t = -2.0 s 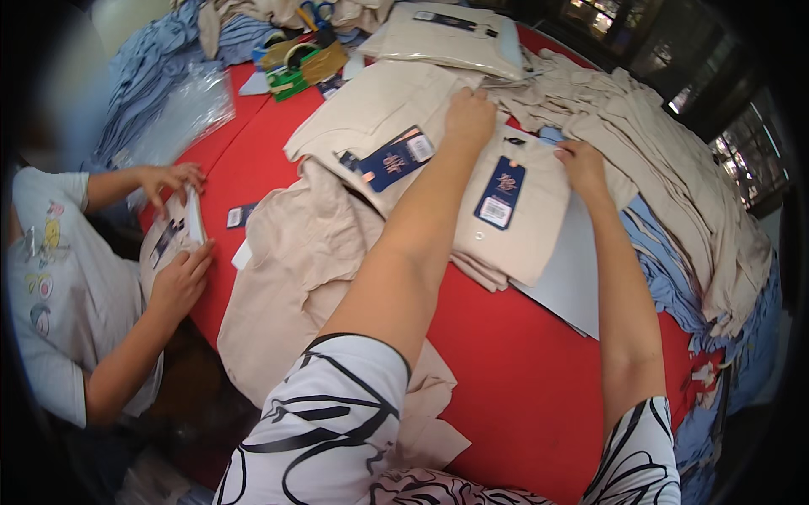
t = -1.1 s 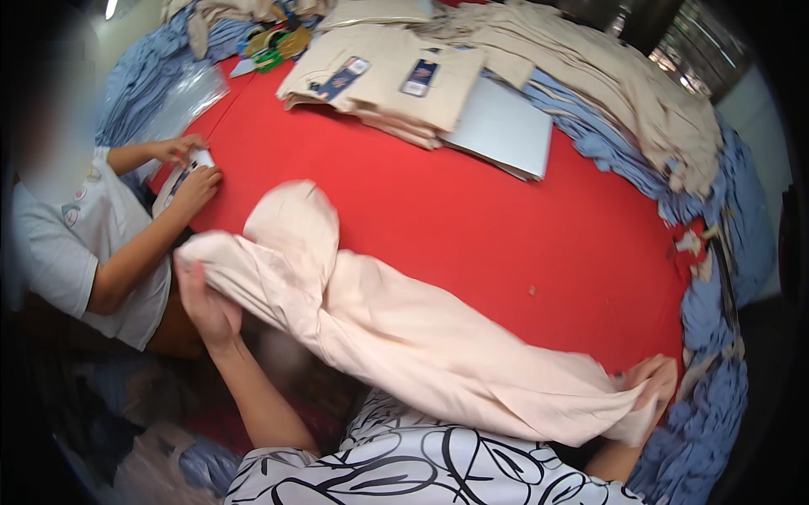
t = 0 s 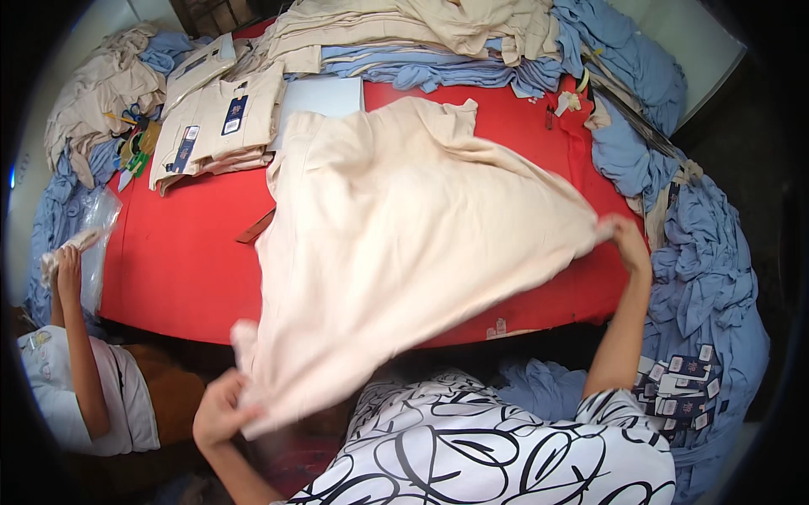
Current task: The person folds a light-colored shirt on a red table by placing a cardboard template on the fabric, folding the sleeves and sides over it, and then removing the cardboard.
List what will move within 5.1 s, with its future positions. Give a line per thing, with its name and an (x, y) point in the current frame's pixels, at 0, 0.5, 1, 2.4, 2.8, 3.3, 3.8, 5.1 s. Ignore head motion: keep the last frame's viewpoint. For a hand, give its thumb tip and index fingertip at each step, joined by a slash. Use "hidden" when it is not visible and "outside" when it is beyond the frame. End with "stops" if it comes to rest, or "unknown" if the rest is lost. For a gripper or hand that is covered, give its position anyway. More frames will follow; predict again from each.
beige shirt: (398, 240) (397, 261) (380, 230) (368, 226) (368, 226) (368, 226) (378, 223) (422, 129)
stack of white cardboard sheets: (322, 98) (322, 98) (322, 98) (322, 98) (349, 96) (341, 73) (372, 28) (375, 192)
left hand: (262, 410)/(252, 389) (307, 197)/(282, 183) (252, 118)/(245, 97) (255, 305)/(237, 288) (260, 273)/(242, 249) (343, 179)/(318, 145) (323, 126)/(317, 110) (354, 242)/(327, 217)
right hand: (603, 227)/(596, 225) (474, 155)/(483, 139) (514, 101)/(518, 100) (396, 125)/(392, 122) (350, 105)/(352, 109) (361, 58)/(361, 60) (462, 39)/(443, 33) (432, 206)/(447, 183)

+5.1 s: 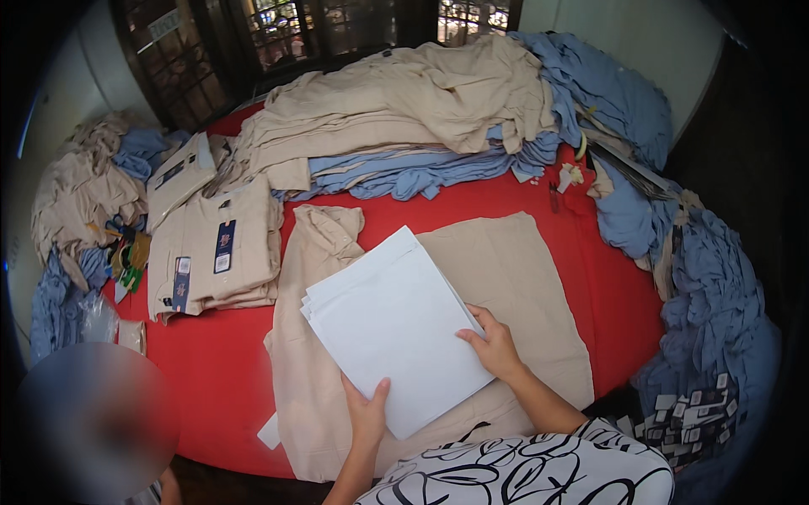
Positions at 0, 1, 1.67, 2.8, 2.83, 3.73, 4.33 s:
beige shirt: (461, 316) (461, 316) (461, 316) (433, 354) (429, 356) (388, 376) (386, 380)
stack of white cardboard sheets: (398, 331) (572, 260) (657, 161) (608, 197) stops
grey-brown cardboard template: hidden hidden hidden (334, 379) (331, 382) (315, 401) (310, 407)
left hand: (385, 381)/(350, 356) outside outside (283, 334)/(273, 320) (280, 333)/(271, 322) (304, 454)/(294, 456) (282, 441)/(270, 435)
right hand: (457, 334)/(467, 303) (604, 294)/(609, 272) (680, 193)/(681, 191) (388, 411)/(357, 397) (389, 412)/(358, 398) (376, 423)/(343, 413) (366, 432)/(332, 420)

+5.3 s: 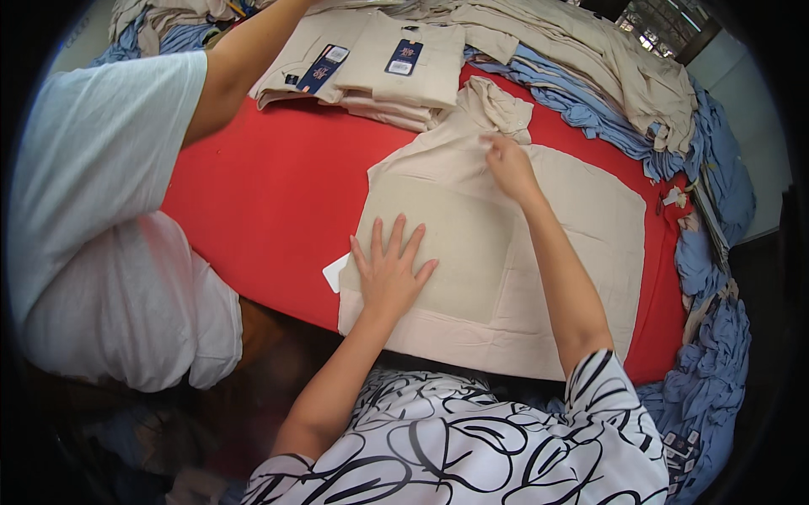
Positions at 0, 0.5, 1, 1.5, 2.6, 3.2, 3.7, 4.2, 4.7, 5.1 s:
beige shirt: (512, 259) (477, 265) (505, 278) (518, 291) (499, 290) (499, 293) (493, 292) (488, 297) (499, 264) (505, 268)
left hand: (431, 261)/(419, 227) (418, 263)/(411, 230) (394, 268)/(421, 238) (407, 258)/(408, 242) (390, 267)/(401, 252) (394, 263)/(403, 246) (407, 272)/(410, 241) (387, 264)/(397, 238) (403, 241)/(392, 217) (390, 229)/(385, 217)
right hand: (483, 157)/(480, 142) (488, 194)/(477, 185) (559, 219)/(550, 198) (646, 309)/(649, 302) (643, 318)/(643, 312) (500, 337)/(496, 316) (402, 391)/(408, 382) (396, 392)/(399, 376) (503, 294)/(497, 271) (576, 375)/(581, 371)

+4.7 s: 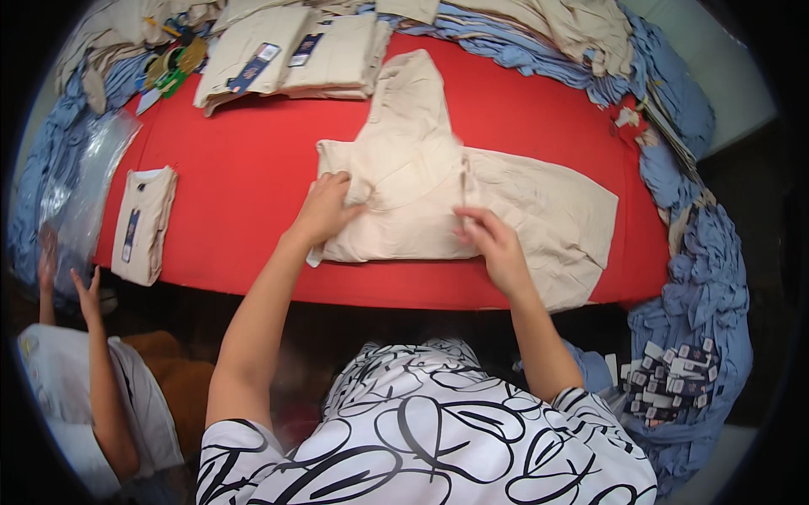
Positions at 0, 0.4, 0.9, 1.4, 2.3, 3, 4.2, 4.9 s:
beige shirt: (461, 202) (469, 207) (486, 211) (473, 220) (493, 199) (454, 185) (416, 182) (443, 176)
left hand: (364, 202)/(350, 183) (350, 193)/(342, 183) (327, 178)/(327, 168) (316, 177)/(309, 173) (331, 184)/(320, 182) (333, 183)/(319, 175) (359, 180)/(347, 157) (361, 174)/(339, 152)
right hand: (471, 226)/(461, 208) (570, 302)/(574, 297) (604, 274)/(604, 260) (571, 215)/(586, 200) (607, 221)/(613, 216) (394, 234)/(371, 204) (395, 158)/(381, 147) (463, 105)/(450, 89)

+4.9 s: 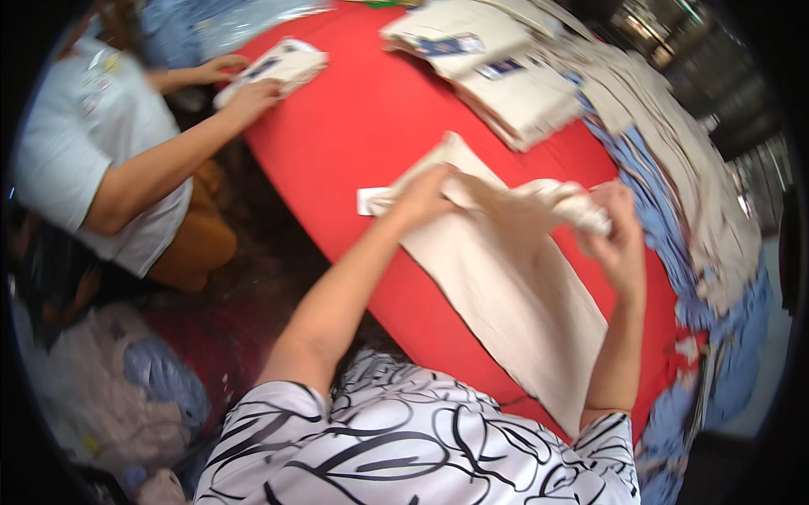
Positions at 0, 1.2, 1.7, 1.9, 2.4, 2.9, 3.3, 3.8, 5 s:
beige shirt: (512, 271) (514, 298) (510, 290) (509, 288) (506, 284) (485, 245) (469, 247) (529, 312) (552, 357)
stack of white cardboard sheets: (726, 297) (726, 297) (726, 297) (726, 297) (726, 297) (726, 297) (726, 297) (726, 297) (701, 381)
left hand: (456, 206)/(456, 173) (514, 379)/(542, 359) (541, 366)/(552, 351) (550, 364)/(567, 348) (552, 354)/(568, 325) (458, 211)/(446, 189) (422, 205)/(407, 192) (472, 280)/(469, 264) (511, 343)/(511, 327)
right hand: (581, 231)/(583, 208) (588, 392)/(600, 388) (578, 380)/(584, 375) (568, 371)/(577, 370) (570, 364)/(570, 370) (565, 357)/(556, 344) (548, 310)/(560, 288) (564, 325)/(568, 322) (694, 410)/(691, 407)

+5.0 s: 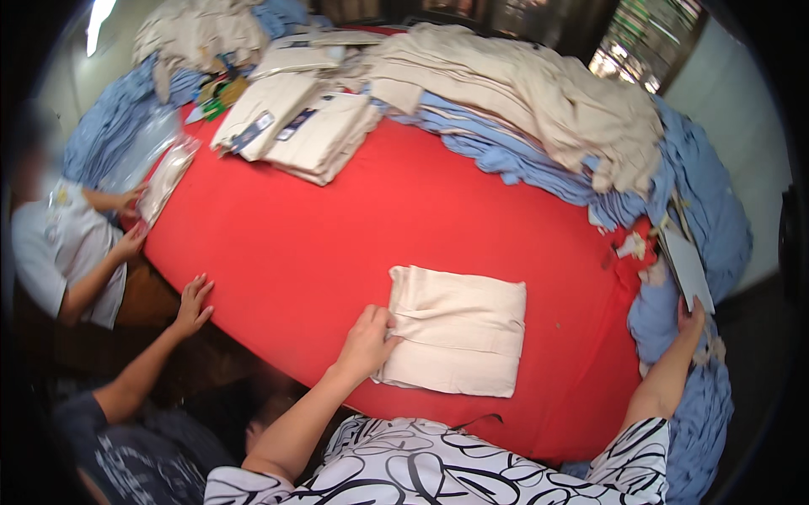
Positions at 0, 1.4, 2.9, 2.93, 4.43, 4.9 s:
beige shirt: (453, 332) (453, 332) (453, 332) (453, 332) (500, 312) (499, 308)
stack of white cardboard sheets: (685, 265) (434, 202) (362, 162) (358, 163) (359, 177) (359, 177)
left hand: (401, 338)/(391, 324) (341, 153)/(365, 166) (309, 131)/(315, 134) (321, 148)/(315, 145) (450, 356)/(438, 342) (454, 355)/(445, 343)
right hand: (701, 295)/(697, 294) (474, 242)/(477, 236) (385, 173)/(396, 181) (390, 172)/(400, 183) (488, 371)/(490, 365) (474, 361)/(478, 364)

